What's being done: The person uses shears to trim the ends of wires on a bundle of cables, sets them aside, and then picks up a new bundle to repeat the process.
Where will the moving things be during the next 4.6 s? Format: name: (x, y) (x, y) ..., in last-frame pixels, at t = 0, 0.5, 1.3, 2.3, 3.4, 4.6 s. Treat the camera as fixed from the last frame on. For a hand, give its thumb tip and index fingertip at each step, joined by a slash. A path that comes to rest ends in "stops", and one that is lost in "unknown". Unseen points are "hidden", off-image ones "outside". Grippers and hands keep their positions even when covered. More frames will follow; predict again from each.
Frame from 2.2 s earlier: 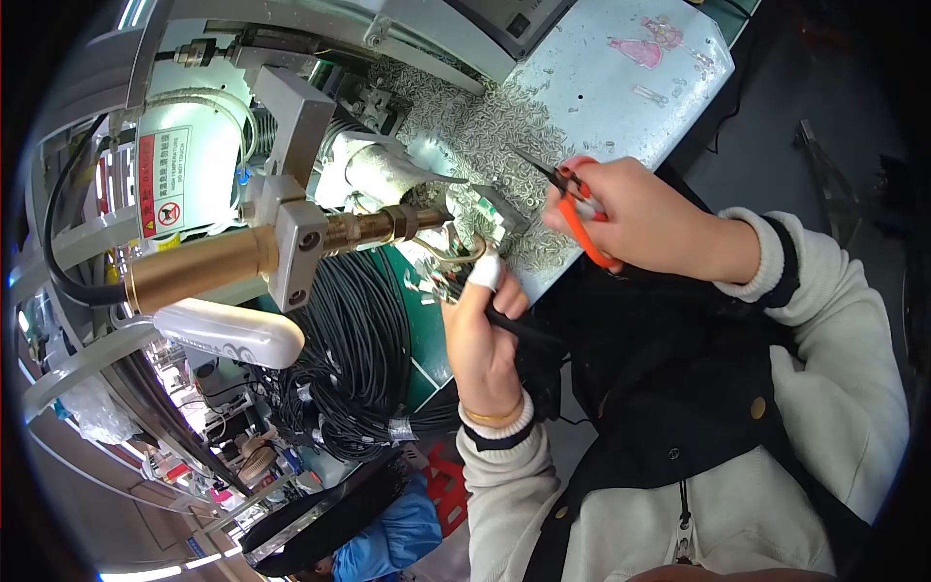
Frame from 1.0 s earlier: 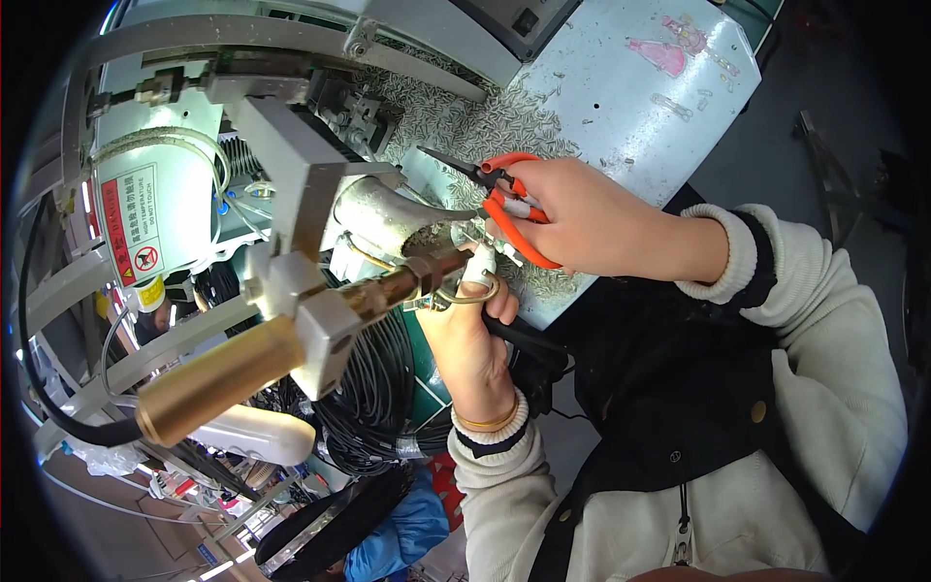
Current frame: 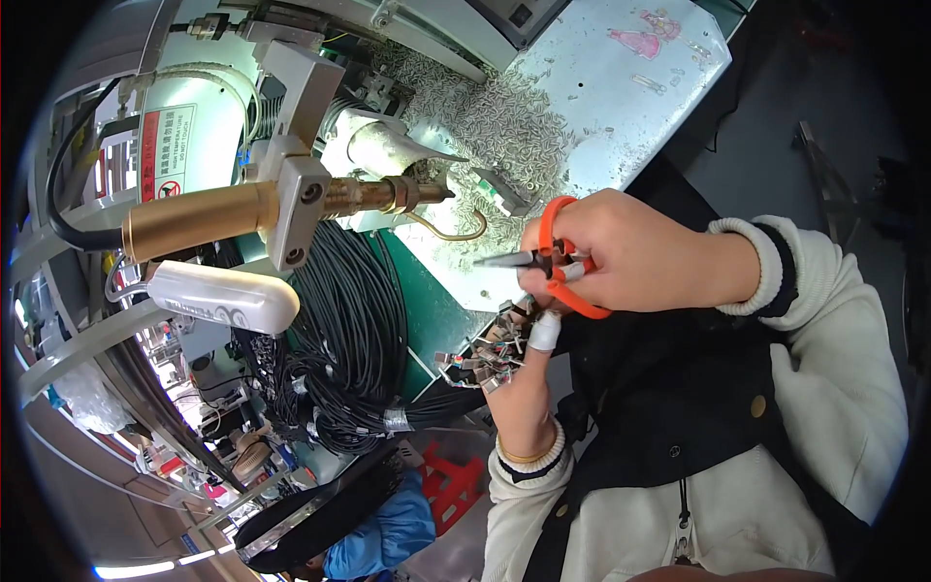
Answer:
orange-handled shears: (547, 260) (602, 363) (595, 372) (571, 281) (484, 162) (607, 277)
bundle of black cables with metal connectors: (498, 352) (477, 357) (491, 356) (466, 315) (457, 248) (524, 360)
left hand: (545, 316)/(521, 292) (529, 323)/(521, 316) (543, 311)/(523, 302) (510, 296)/(499, 281) (473, 224)/(464, 215) (571, 329)/(572, 299)
right hand: (536, 287)/(536, 268) (579, 298)/(541, 293) (570, 295)/(565, 290) (572, 308)/(602, 293) (490, 193)/(508, 181) (575, 302)/(573, 281)

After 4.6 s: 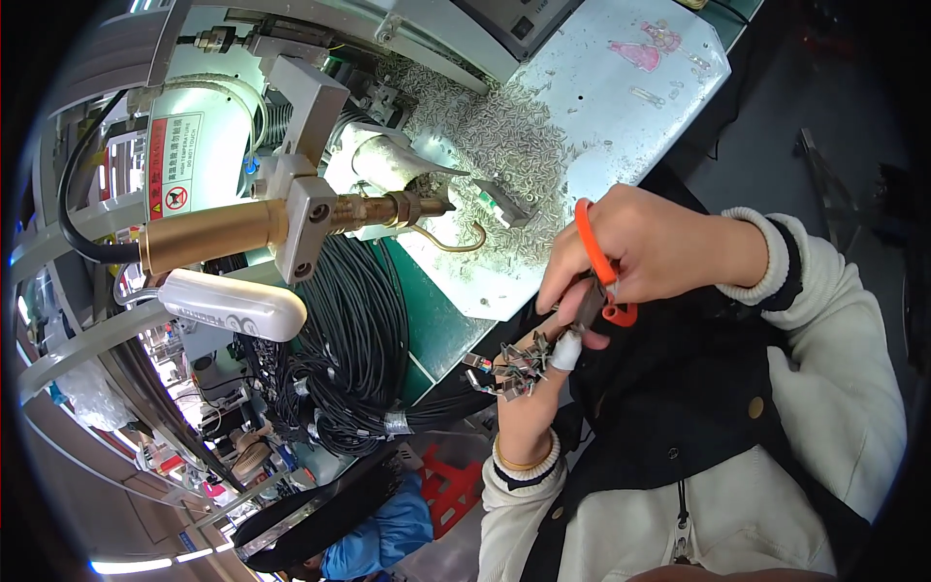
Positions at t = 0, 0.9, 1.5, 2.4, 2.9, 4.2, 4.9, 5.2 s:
orange-handled shears: (601, 288) (599, 328) (587, 273) (541, 170) (486, 159) (541, 284) (596, 341) (585, 346)
bundle of black cables with metal connectors: (519, 367) (485, 354) (488, 351) (450, 256) (450, 252) (496, 350) (485, 370) (494, 365)
left hand: (566, 337)/(567, 308) (533, 325)/(518, 303) (540, 314)/(517, 306) (472, 239)/(475, 226) (468, 234)/(472, 223) (547, 321)/(528, 299) (534, 323)/(513, 319) (545, 321)/(523, 312)
right hand: (569, 312)/(567, 291) (560, 303)/(551, 292) (542, 291)/(542, 285) (524, 214)/(545, 218) (493, 199)/(506, 193) (562, 304)/(543, 285) (568, 304)/(550, 295) (568, 311)/(559, 306)

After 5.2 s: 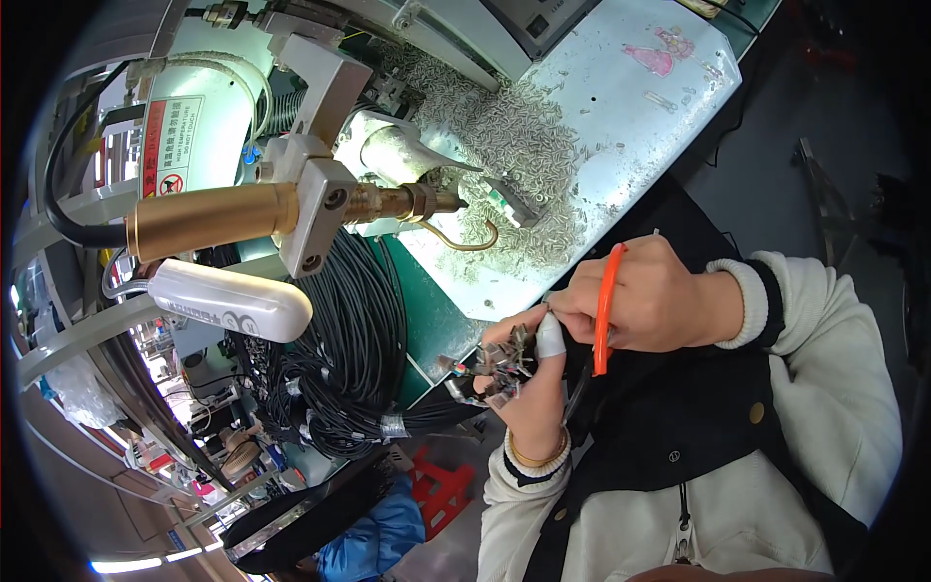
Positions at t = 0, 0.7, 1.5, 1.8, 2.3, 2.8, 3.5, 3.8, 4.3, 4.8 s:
orange-handled shears: (596, 349) (577, 307) (501, 153) (501, 163) (504, 166) (557, 320) (602, 368) (599, 316) (605, 300) (569, 314)
bundle of black cables with metal connectors: (502, 368) (473, 361) (458, 255) (460, 252) (458, 256) (497, 351) (470, 367) (485, 372) (494, 367) (468, 361)
left hand: (554, 323)/(533, 314) (525, 322)/(510, 310) (477, 230)/(479, 222) (479, 229)/(482, 226) (481, 234)/(484, 226) (547, 319)/(543, 288) (541, 325)/(526, 318) (546, 319)/(528, 312) (546, 324)/(528, 314) (525, 323)/(507, 312)
right hand: (579, 314)/(571, 309) (581, 327)/(598, 300) (509, 199)/(519, 195) (507, 201)/(519, 194) (506, 205)/(517, 193) (563, 266)/(549, 240) (578, 297)/(562, 293) (577, 314)/(562, 302) (575, 320)/(572, 306) (580, 341)/(600, 307)

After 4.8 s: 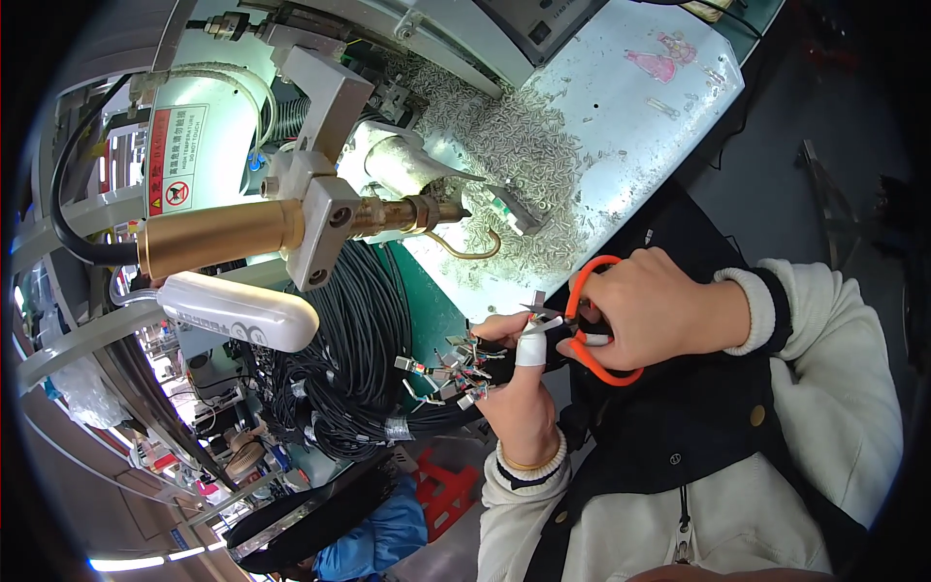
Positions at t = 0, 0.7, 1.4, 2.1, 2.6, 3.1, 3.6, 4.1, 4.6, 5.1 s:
orange-handled shears: (572, 320) (502, 163) (499, 174) (541, 238) (613, 371) (591, 351) (584, 303) (586, 249) (498, 166) (502, 174)
bundle of black cables with metal connectors: (471, 367) (461, 259) (463, 260) (508, 350) (482, 351) (502, 360) (479, 363) (453, 277) (460, 260) (464, 263)
left hand: (527, 329)/(510, 319) (480, 237)/(480, 225) (483, 235)/(479, 230) (555, 318)/(546, 297) (540, 323)/(526, 310) (545, 316)/(528, 305) (531, 323)/(520, 312) (495, 261)/(493, 249) (479, 235)/(480, 226) (486, 240)/(482, 231)
right hand: (582, 347)/(602, 313) (513, 205)/(527, 199) (505, 207)/(517, 199) (548, 287)/(551, 263) (574, 312)/(565, 299) (576, 306)/(564, 294) (585, 325)/(609, 298) (562, 269)/(585, 263) (508, 207)/(517, 198) (507, 209)/(517, 201)

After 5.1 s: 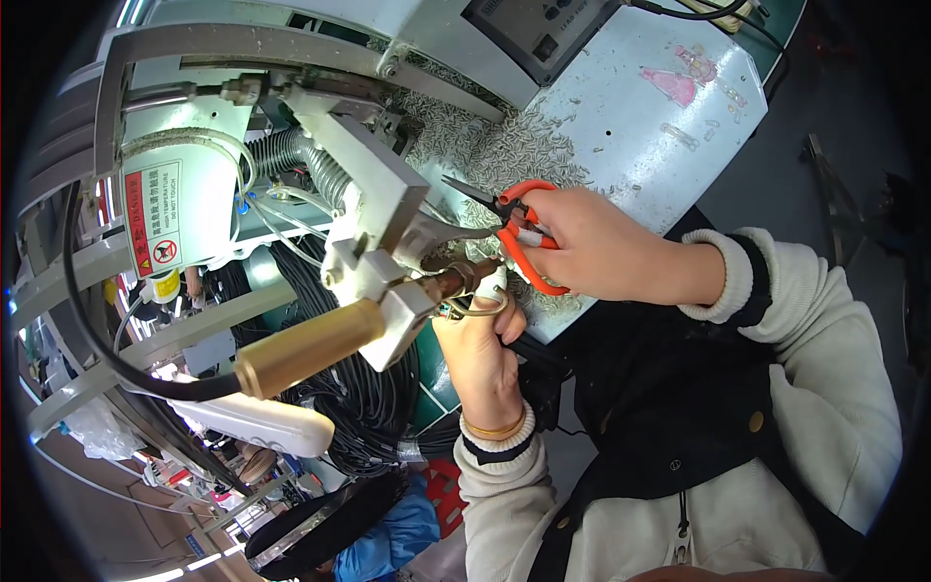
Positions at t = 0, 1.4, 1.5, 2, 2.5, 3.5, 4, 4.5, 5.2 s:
orange-handled shears: (505, 210) (626, 357) (626, 359) (613, 351) (615, 344) (503, 198) (497, 209) (531, 222) (566, 287)
bundle of black cables with metal connectors: (468, 304) (497, 406) (498, 403) (513, 425) (502, 427) (461, 302) (468, 301) (459, 324) (516, 400)
left hand: (491, 280)/(485, 268) (540, 399)/(526, 358) (548, 391)/(535, 358) (559, 376)/(534, 369) (550, 374)/(527, 367) (488, 274)/(488, 264) (487, 280)/(485, 271) (499, 300)/(498, 280) (573, 370)/(551, 341)
right hand: (512, 248)/(522, 237) (584, 379)/(568, 366) (584, 374)/(574, 366) (584, 358)/(577, 350) (581, 366)/(587, 350) (518, 244)/(541, 235) (510, 249)/(527, 239) (520, 267)/(540, 259) (562, 340)/(562, 328)

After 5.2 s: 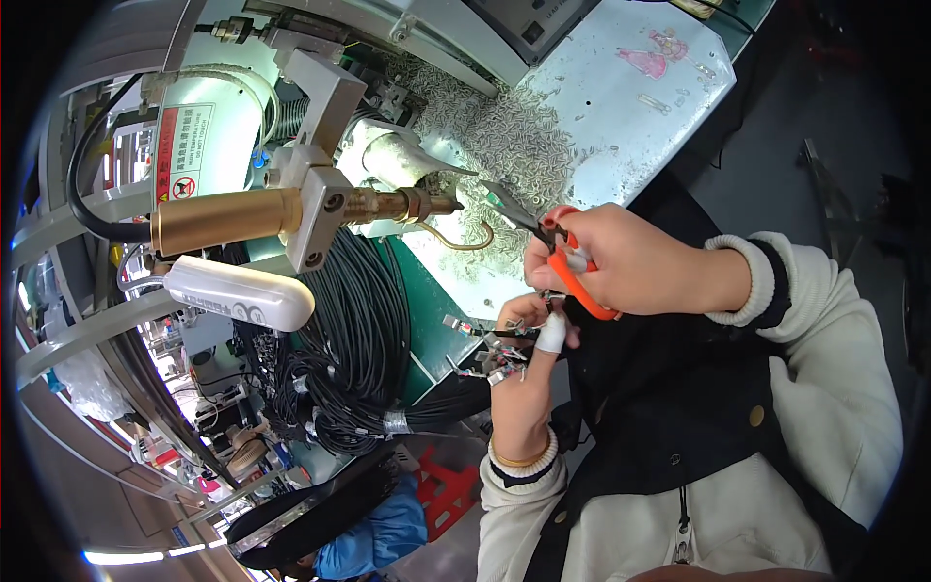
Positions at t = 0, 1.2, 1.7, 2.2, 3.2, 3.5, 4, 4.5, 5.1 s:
orange-handled shears: (550, 237) (576, 312) (584, 276) (560, 301) (489, 173) (493, 174) (542, 184) (565, 245) (577, 269)
bundle of black cables with metal connectors: (502, 354) (503, 354) (486, 357) (468, 348) (453, 249) (455, 252) (448, 293) (481, 335) (471, 339)
left hand: (559, 324)/(537, 295) (550, 311)/(526, 301) (540, 313)/(519, 306) (521, 309)/(509, 303) (471, 225)/(478, 226) (477, 225)/(478, 228) (503, 272)/(501, 254) (540, 316)/(537, 290) (533, 306)/(521, 293)
right hand: (546, 288)/(547, 279) (560, 298)/(548, 282) (559, 297)/(557, 284) (573, 321)/(604, 291) (502, 207)/(518, 195) (503, 206)/(515, 193) (522, 215)/(532, 205) (555, 280)/(532, 259) (559, 288)/(556, 273)

